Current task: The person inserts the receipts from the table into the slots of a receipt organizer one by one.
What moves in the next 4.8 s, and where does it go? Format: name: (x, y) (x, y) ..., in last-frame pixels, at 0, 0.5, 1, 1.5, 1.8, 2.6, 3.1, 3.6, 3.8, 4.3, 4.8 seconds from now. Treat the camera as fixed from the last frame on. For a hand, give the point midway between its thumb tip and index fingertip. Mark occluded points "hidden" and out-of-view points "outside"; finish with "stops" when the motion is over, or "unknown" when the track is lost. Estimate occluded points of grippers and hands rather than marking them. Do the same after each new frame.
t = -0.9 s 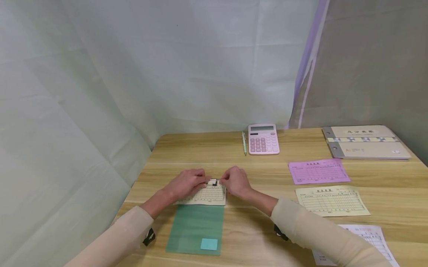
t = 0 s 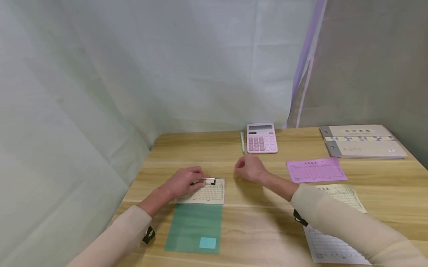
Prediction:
pink receipt: (316, 170) (316, 170) (316, 170) (316, 170) (317, 172) (313, 171) (298, 168) (270, 183) (263, 189) (257, 194) (257, 195)
right hand: (229, 172) (278, 151) (318, 153) (331, 156) (329, 157) (325, 156) (309, 152) (280, 164) (273, 170) (266, 178) (264, 180)

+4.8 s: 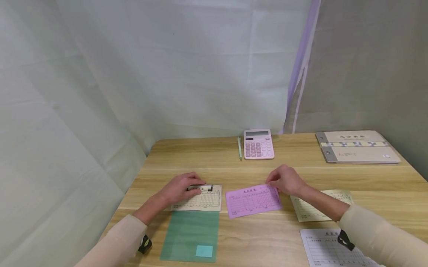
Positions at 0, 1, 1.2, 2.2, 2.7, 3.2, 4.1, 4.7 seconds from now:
pink receipt: (253, 200) (208, 206) (201, 206) (199, 205) (199, 200) stops
right hand: (261, 185) (217, 190) (211, 190) stops

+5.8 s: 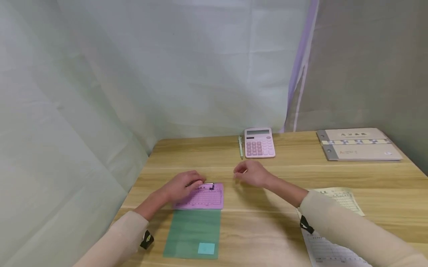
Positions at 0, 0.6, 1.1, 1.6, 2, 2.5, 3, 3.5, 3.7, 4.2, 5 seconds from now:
yellow receipt: (341, 200) (341, 200) (341, 200) (341, 200) (324, 199) (295, 190) (265, 198) (262, 198) (254, 194) (225, 197) (208, 203)
right hand: (228, 176) (287, 173) (329, 183) (338, 188) (337, 190) (306, 179) (275, 185) (270, 183) (263, 181) (236, 182) (218, 189)

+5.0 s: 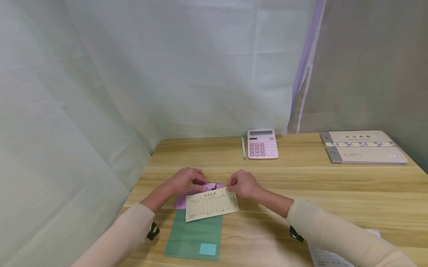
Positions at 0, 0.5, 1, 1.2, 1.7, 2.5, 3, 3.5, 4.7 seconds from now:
yellow receipt: (211, 204) (203, 205) (202, 205) (203, 206) (202, 200) stops
right hand: (221, 190) (212, 189) (212, 191) (212, 190) (213, 188) (213, 187) (214, 186) (214, 186) (234, 181)

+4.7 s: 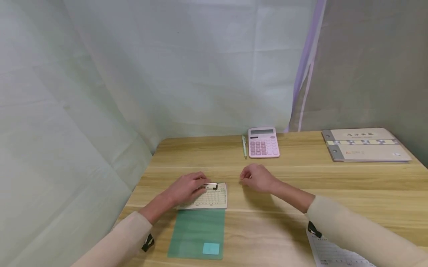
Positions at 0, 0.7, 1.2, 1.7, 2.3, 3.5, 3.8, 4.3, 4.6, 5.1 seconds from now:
white receipt: (331, 254) (331, 254) (331, 254) (331, 254) (350, 246) (301, 209) (292, 206) (288, 205) stops
right hand: (235, 181) (291, 183) (330, 206) (346, 225) (344, 230) (295, 194) (285, 191) (287, 181) (296, 186) (299, 193)

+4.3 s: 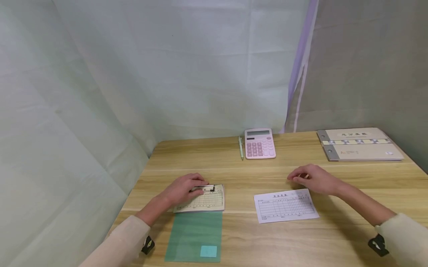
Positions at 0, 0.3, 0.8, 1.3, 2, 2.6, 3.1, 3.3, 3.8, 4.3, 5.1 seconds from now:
white receipt: (286, 205) (286, 205) (285, 206) (282, 204) (261, 197) (228, 200) (220, 204) (213, 205) (202, 208) (201, 207) (200, 200)
right hand: (283, 182) (292, 187) (295, 193) (292, 191) (272, 182) (239, 186) (228, 189) (221, 190) (212, 192) stops

